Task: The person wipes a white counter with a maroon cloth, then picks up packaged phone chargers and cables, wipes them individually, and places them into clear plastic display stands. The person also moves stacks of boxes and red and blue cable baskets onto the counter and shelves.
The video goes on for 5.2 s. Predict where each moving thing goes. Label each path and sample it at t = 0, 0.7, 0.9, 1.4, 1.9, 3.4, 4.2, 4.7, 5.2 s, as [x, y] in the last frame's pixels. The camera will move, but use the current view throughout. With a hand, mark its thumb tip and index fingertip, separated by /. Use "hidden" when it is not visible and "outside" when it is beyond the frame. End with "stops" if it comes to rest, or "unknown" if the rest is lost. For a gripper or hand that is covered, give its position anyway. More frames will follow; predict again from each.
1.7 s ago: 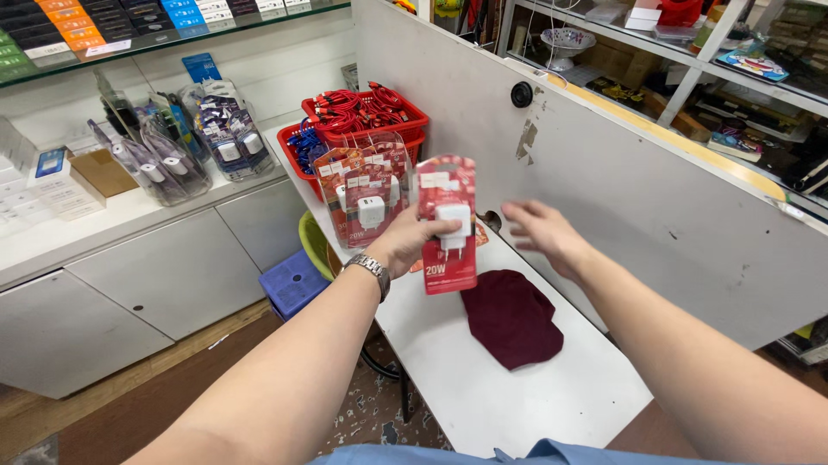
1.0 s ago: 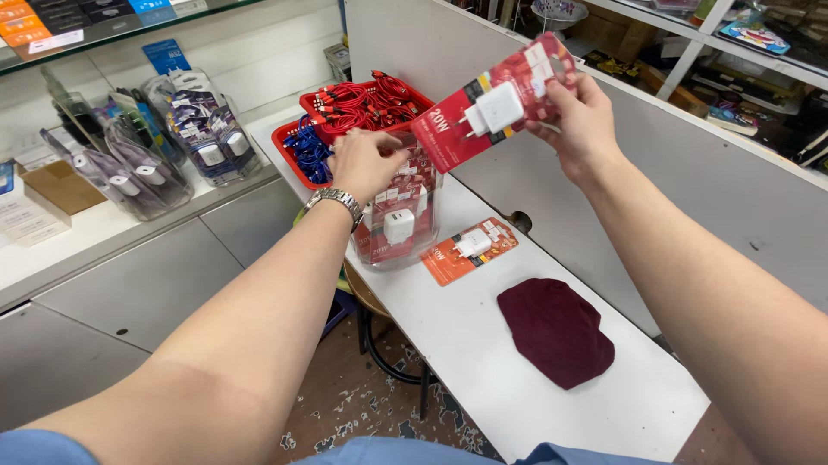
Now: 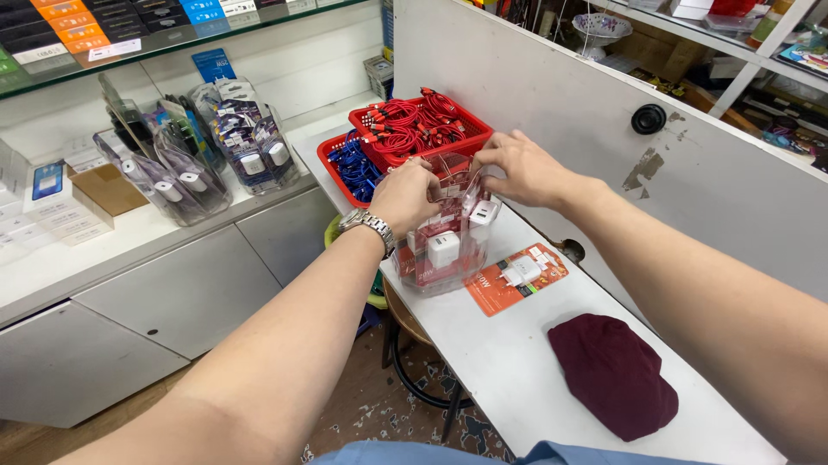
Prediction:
red 20W charger pack: [477, 221] [479, 237] [479, 237] [479, 237] [479, 237] [479, 237] [479, 237] [479, 237] hidden
orange 30W charger pack: [516, 278] [529, 270] [519, 269] [541, 262] [497, 249] [455, 155] [448, 176] [418, 215] [423, 227]
maroon cloth: [613, 375] [613, 375] [613, 375] [629, 371] [600, 337] [594, 395] stops
left hand: [436, 212]/[435, 202] [532, 287]/[516, 271] [534, 289]/[510, 260] [560, 252]/[541, 255] [496, 241]/[519, 239] [414, 226]/[391, 196] [404, 205]/[385, 214] [402, 175]/[393, 189] [425, 226]/[406, 194]
right hand: [486, 185]/[480, 175] [566, 276]/[559, 278] [585, 297]/[572, 299] [615, 367]/[586, 327] [585, 312]/[560, 271] [509, 116]/[502, 104] [477, 132]/[474, 125] [432, 183]/[439, 176] [439, 200]/[440, 189]

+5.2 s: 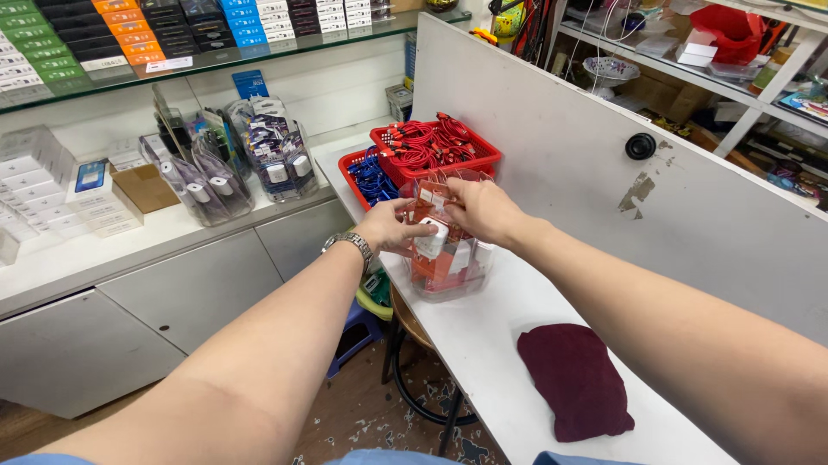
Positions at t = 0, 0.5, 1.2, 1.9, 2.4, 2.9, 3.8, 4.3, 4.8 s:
orange 30W charger pack: [432, 238] [430, 252] [425, 260] [324, 332] [183, 257] [224, 165] [310, 107] stops
clear plastic tub of red charger packs: [448, 245] [448, 245] [450, 242] [360, 280] [251, 227] [292, 166] [356, 130] stops
left hand: [435, 233]/[419, 206] [429, 246]/[382, 198] [425, 244]/[419, 217] [319, 275]/[311, 256] [215, 235]/[220, 228] [267, 177]/[275, 164] [334, 120]/[340, 123] [340, 122]/[345, 121] [336, 118]/[331, 111]
right hand: [449, 210]/[450, 200] [440, 229]/[439, 215] [490, 238]/[491, 231] [403, 266]/[400, 242] [290, 223]/[306, 201] [318, 165]/[328, 152] [382, 122]/[388, 129] stops

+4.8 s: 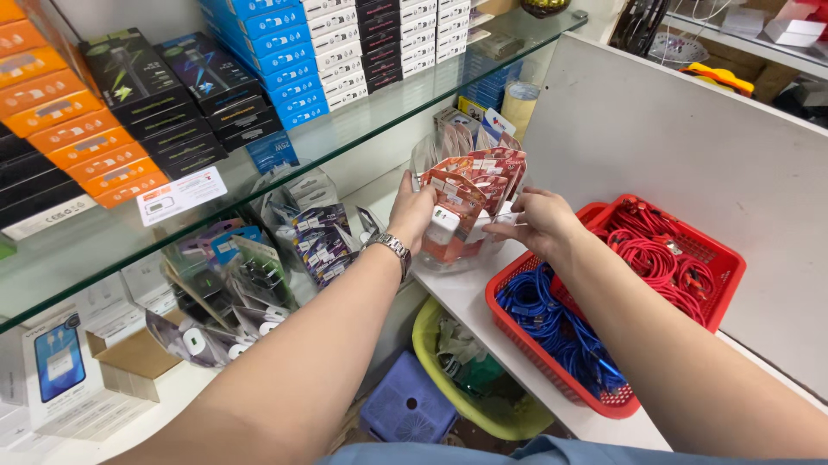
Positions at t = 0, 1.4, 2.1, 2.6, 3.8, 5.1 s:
orange 30W charger pack: [448, 217] outside outside stops
maroon cloth: outside outside outside outside [372, 411] [352, 448]
clear plastic tub of red charger packs: [468, 207] outside [825, 430] [806, 411] stops
clear plastic tub of purple charger packs: [326, 242] [326, 242] [326, 242] [326, 242] [326, 242] [377, 294]
left hand: [433, 192]/[408, 171] [636, 443]/[602, 393] [735, 414]/[710, 396] outside [345, 312]/[340, 296] [347, 329]/[343, 326]
right hand: [513, 201]/[510, 192] outside/[794, 458] outside outside [393, 315]/[389, 305] [422, 307]/[420, 312]

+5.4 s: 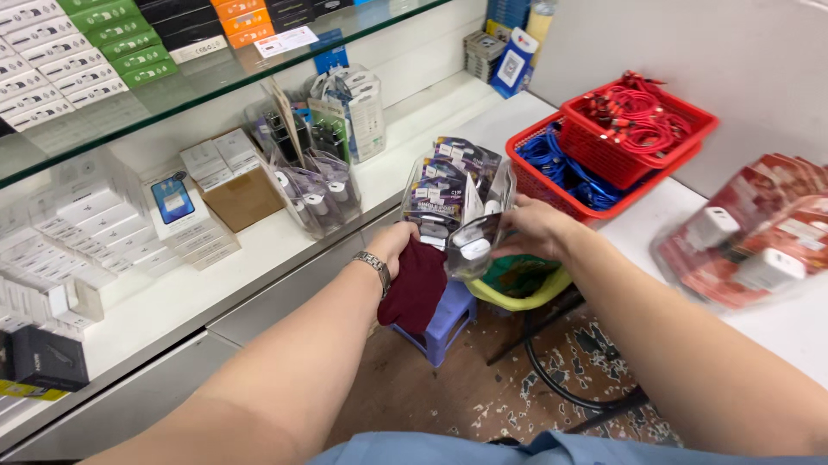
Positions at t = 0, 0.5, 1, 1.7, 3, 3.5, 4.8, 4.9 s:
maroon cloth: [415, 284] [614, 464] outside outside [527, 304] [429, 140] [448, 93] [445, 90]
clear plastic tub of purple charger packs: [457, 207] [594, 284] [801, 393] outside hidden hidden hidden hidden
left hand: [420, 234]/[420, 234] [527, 289]/[524, 280] [697, 351]/[675, 346] outside [443, 199]/[461, 221] [408, 146]/[417, 155] [415, 154]/[409, 159] [415, 152]/[409, 156]
right hand: [495, 223]/[486, 203] [638, 304]/[617, 281] outside/[825, 383] outside [471, 234]/[470, 224] [430, 138]/[420, 149] [439, 123]/[450, 103] [438, 120]/[449, 98]

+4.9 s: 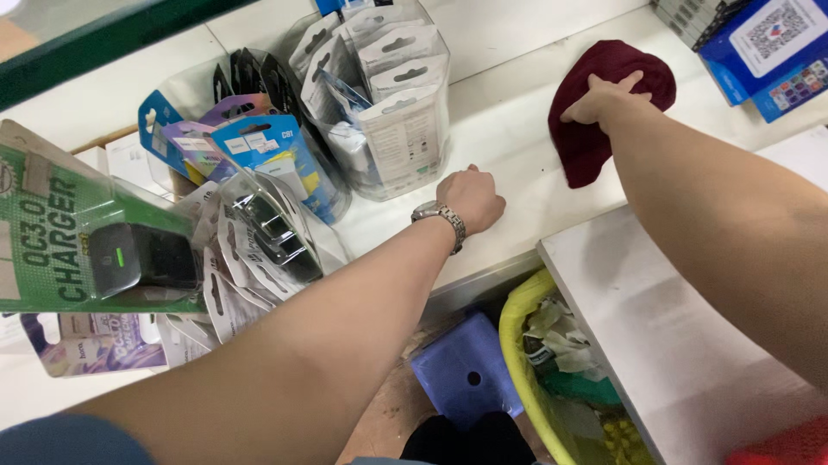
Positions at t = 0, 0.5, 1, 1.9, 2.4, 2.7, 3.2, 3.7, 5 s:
maroon cloth: [605, 106] [585, 65] [516, 101] [475, 262] [434, 249] [477, 284] [508, 144] [488, 141] [463, 245]
left hand: [494, 201]/[482, 199] [493, 203]/[483, 184] [500, 198]/[479, 198] [397, 209]/[387, 197] [374, 233]/[363, 213] [389, 204]/[399, 212] [490, 186]/[474, 176] [481, 187]/[468, 169] [382, 202]/[389, 200]
right hand: [559, 120]/[593, 77] [538, 68]/[580, 14] [498, 98]/[479, 70] [444, 276]/[432, 226] [415, 275]/[406, 227] [433, 246]/[429, 224] [497, 133]/[496, 89] [470, 121]/[442, 95] [428, 272]/[429, 224]

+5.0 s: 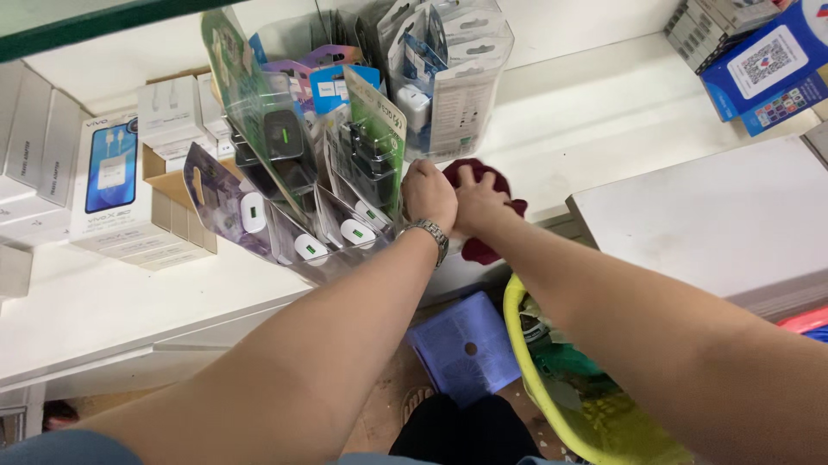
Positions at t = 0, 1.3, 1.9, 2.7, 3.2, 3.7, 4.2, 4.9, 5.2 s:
maroon cloth: [481, 209] [530, 160] [476, 260] outside outside outside outside stops
left hand: [420, 162]/[420, 164] [462, 161]/[467, 173] [452, 169]/[445, 194] [658, 324]/[634, 320] outside outside outside outside outside
right hand: [450, 230]/[452, 190] [499, 195]/[521, 154] [483, 221]/[472, 205] outside/[727, 412] outside outside outside outside unknown

